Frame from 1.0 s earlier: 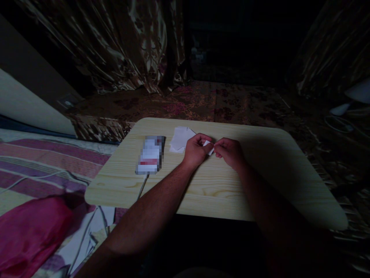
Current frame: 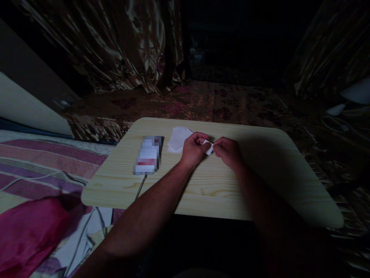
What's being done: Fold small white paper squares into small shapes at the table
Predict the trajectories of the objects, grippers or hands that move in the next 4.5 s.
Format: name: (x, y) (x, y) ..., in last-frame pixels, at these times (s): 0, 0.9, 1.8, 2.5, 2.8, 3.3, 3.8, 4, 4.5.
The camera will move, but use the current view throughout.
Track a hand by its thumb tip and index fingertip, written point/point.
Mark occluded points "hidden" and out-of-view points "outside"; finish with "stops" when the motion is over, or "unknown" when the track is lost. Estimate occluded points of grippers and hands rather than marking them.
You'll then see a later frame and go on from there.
left hand: (212, 144)/(208, 139) (212, 142)/(209, 141) (210, 141)/(207, 142) (209, 141)/(205, 143) (210, 140)/(207, 142) (210, 142)/(207, 144) (211, 142)/(205, 147) (211, 143)/(206, 148) (211, 144)/(205, 150)

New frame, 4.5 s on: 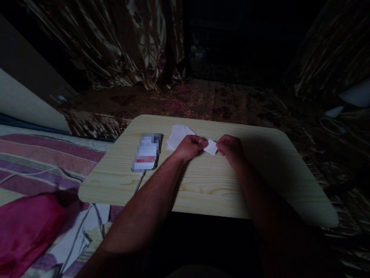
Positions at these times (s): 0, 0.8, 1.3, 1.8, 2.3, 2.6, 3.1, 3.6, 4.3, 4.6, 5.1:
left hand: (210, 143)/(204, 149) (210, 145)/(206, 149) (211, 140)/(209, 144) (211, 139)/(207, 141) (212, 142)/(208, 144) (212, 142)/(208, 143) (212, 142)/(207, 144) (211, 144)/(208, 145) (212, 146)/(209, 147) stops

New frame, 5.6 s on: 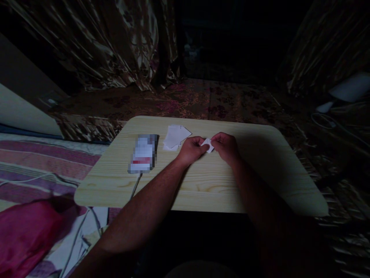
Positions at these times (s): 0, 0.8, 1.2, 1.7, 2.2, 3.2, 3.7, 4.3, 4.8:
left hand: (209, 146)/(206, 147) (212, 148)/(207, 149) (213, 148)/(207, 149) (212, 149)/(208, 150) (212, 149)/(207, 150) (208, 144)/(204, 145) (207, 142)/(204, 143) (206, 140)/(204, 136) (203, 139)/(206, 137)

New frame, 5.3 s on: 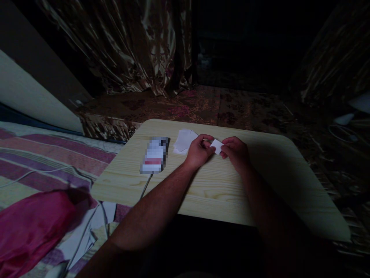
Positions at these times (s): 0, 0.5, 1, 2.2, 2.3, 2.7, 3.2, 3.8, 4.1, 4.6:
left hand: (217, 149)/(213, 140) (215, 145)/(216, 141) (216, 149)/(215, 141) (215, 147)/(217, 144) (216, 148)/(217, 144) (216, 147)/(217, 142) (216, 147)/(217, 146) (220, 151)/(216, 143) (218, 151)/(216, 145) (219, 152)/(217, 146)

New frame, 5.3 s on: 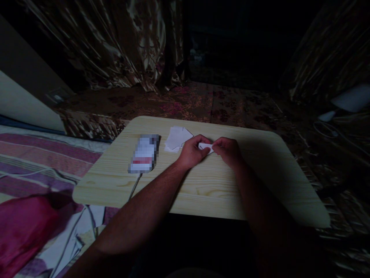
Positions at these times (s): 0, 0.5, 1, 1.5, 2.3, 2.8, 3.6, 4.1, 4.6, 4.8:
left hand: (210, 149)/(209, 144) (208, 148)/(208, 143) (208, 146)/(207, 142) stops
right hand: (214, 147)/(213, 147) (215, 146)/(214, 146) (215, 146)/(215, 146) (217, 145)/(217, 146) (216, 145)/(215, 144) (218, 140)/(218, 138) (216, 141)/(216, 140) (213, 145)/(214, 146) stops

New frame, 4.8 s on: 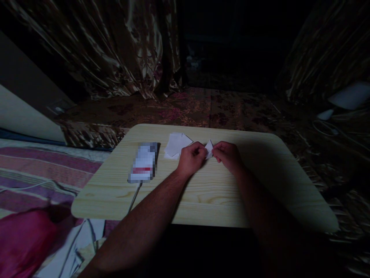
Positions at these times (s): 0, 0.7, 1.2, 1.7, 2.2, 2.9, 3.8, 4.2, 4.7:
left hand: (205, 151)/(206, 153) (206, 151)/(206, 153) (206, 151)/(207, 153) (208, 150)/(206, 151) (207, 149)/(207, 150) (207, 147)/(207, 145) (207, 149)/(208, 146) (207, 147)/(207, 144) (205, 147)/(206, 136)
right hand: (213, 151)/(214, 152) (211, 154)/(213, 154) (210, 154)/(212, 155) (211, 154)/(211, 157) (211, 149)/(212, 145) (209, 150)/(210, 147) (216, 145)/(218, 137) (212, 148)/(213, 145) (214, 148)/(212, 144)

